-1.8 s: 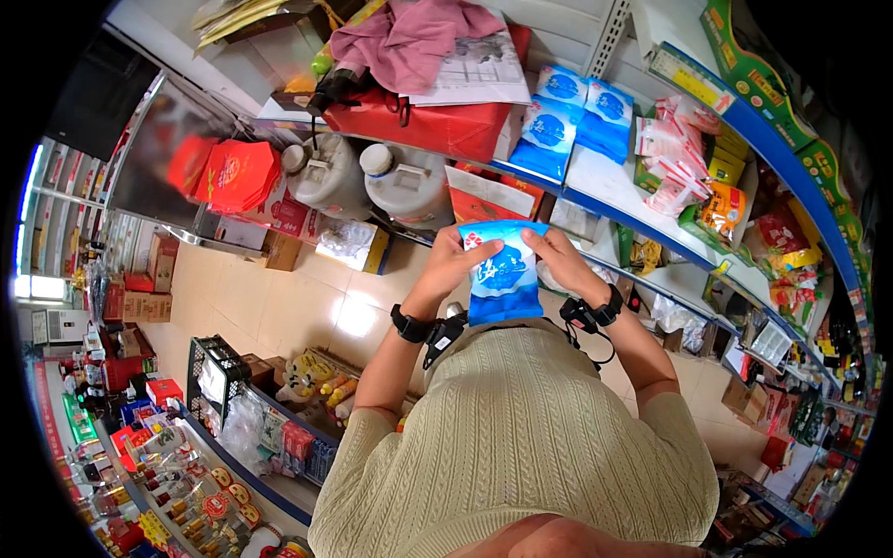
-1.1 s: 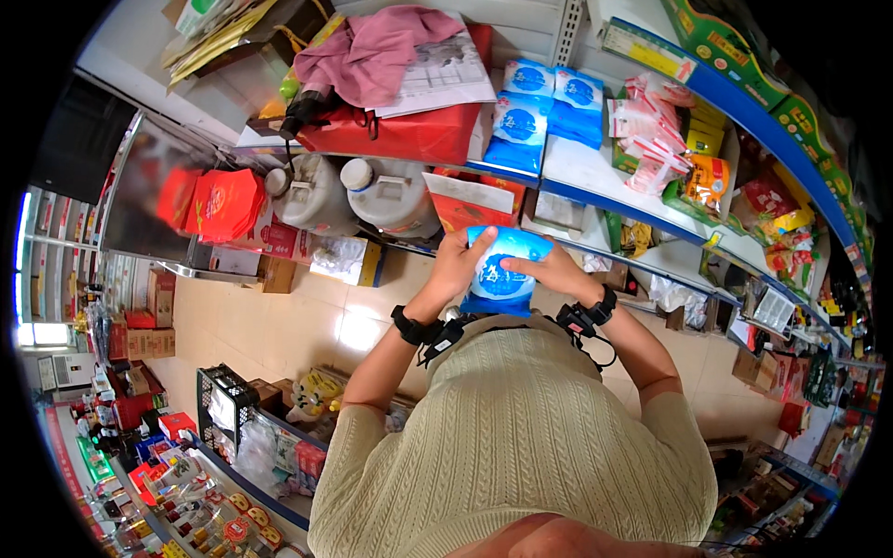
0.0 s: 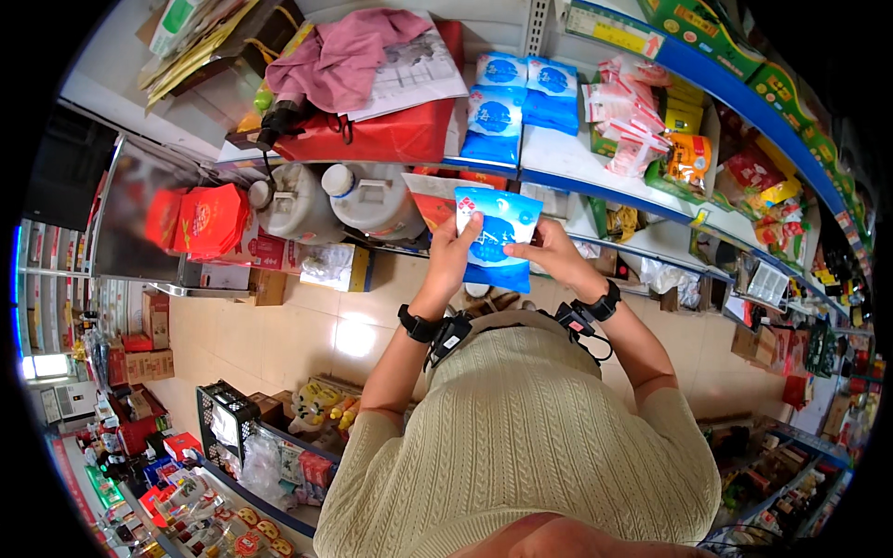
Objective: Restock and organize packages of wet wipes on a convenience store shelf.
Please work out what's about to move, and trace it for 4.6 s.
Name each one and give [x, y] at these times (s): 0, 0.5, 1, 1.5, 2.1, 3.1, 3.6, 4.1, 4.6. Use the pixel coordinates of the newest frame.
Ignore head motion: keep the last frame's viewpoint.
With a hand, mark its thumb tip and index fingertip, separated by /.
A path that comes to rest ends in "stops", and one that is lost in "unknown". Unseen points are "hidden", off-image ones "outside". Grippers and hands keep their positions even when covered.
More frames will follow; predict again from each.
blue and white packet: [497, 239] [505, 237] [502, 235] [505, 234] [501, 231] [519, 227] [518, 224] [534, 217] [538, 231]
left hand: [476, 214]/[487, 220] [483, 211]/[493, 218] [483, 209]/[493, 213] [486, 212]/[493, 208] [480, 208]/[489, 207] [522, 202]/[524, 196] [513, 197]/[520, 195] [539, 237]/[537, 222] [538, 236]/[540, 228]
right hand: [506, 249]/[502, 229] [510, 241]/[509, 228] [511, 236]/[511, 226] [519, 225]/[514, 226] [519, 226]/[514, 220] [533, 237]/[530, 228] [537, 240]/[534, 236] [550, 240]/[545, 234] [548, 241]/[545, 229]

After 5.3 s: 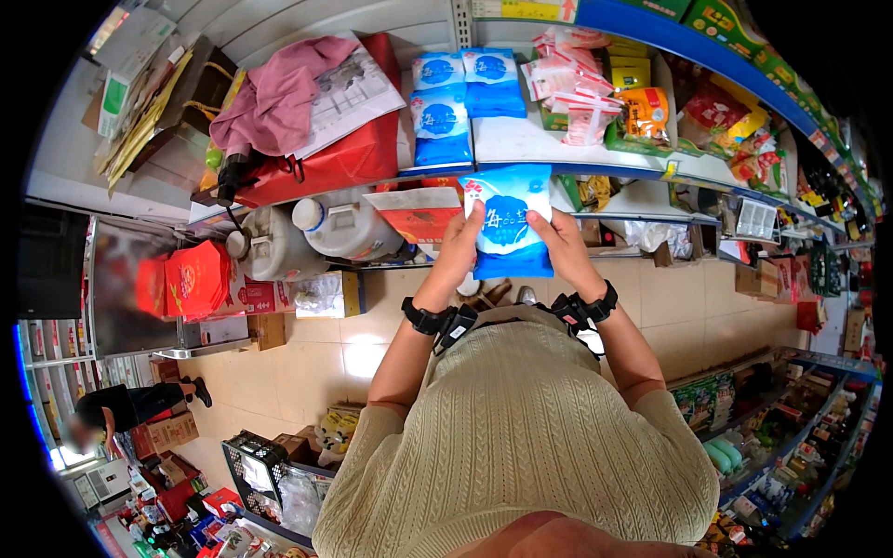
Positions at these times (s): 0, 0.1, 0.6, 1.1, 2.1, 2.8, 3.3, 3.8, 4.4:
blue and white packet: [508, 220] [509, 220] [510, 228] [509, 231] [493, 225] [506, 218] [495, 209] [451, 205] [330, 242]
left hand: [485, 205]/[499, 214] [480, 202]/[498, 215] [499, 209]/[504, 209] [498, 208]/[501, 211] [463, 185]/[474, 189] [510, 230]/[506, 217] [470, 195]/[483, 200] [435, 201]/[450, 197] [323, 229]/[349, 205]
right hand: [530, 217]/[519, 219] [530, 215]/[519, 216] [513, 225]/[513, 208] [513, 220]/[514, 215] [501, 240]/[498, 228] [529, 211]/[519, 212] [504, 245]/[510, 248] [462, 250]/[470, 227] [307, 126]/[297, 89]

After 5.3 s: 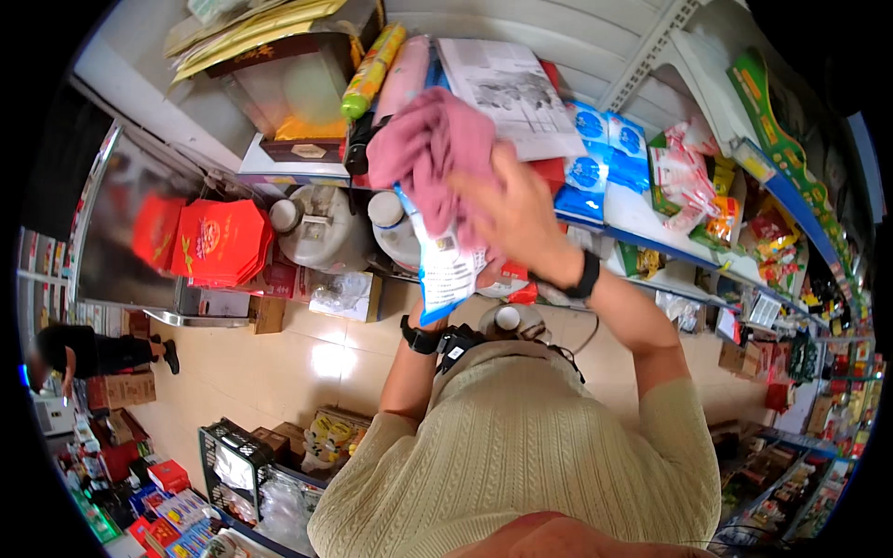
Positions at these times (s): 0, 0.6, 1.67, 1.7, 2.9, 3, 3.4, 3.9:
blue and white packet: [446, 262] [447, 255] [583, 268] [583, 268] [636, 236] [634, 242] [650, 247] [645, 153]
pink cloth: [434, 153] [459, 57] [459, 57] [459, 57] [459, 57] [464, 55] [446, 57] [508, 63]
left hand: [444, 224]/[486, 242] [445, 220]/[521, 207] [586, 243]/[640, 265] [587, 243]/[640, 266] [573, 148]/[553, 127] [521, 96]/[499, 69] [452, 75]/[444, 69] [549, 138]/[535, 105]
right hand: [473, 200]/[459, 176] [513, 128]/[508, 102] [648, 272]/[636, 269] [648, 272]/[636, 269] [635, 258]/[628, 233] [635, 264]/[629, 238] [654, 264]/[646, 243] [655, 159]/[650, 146]

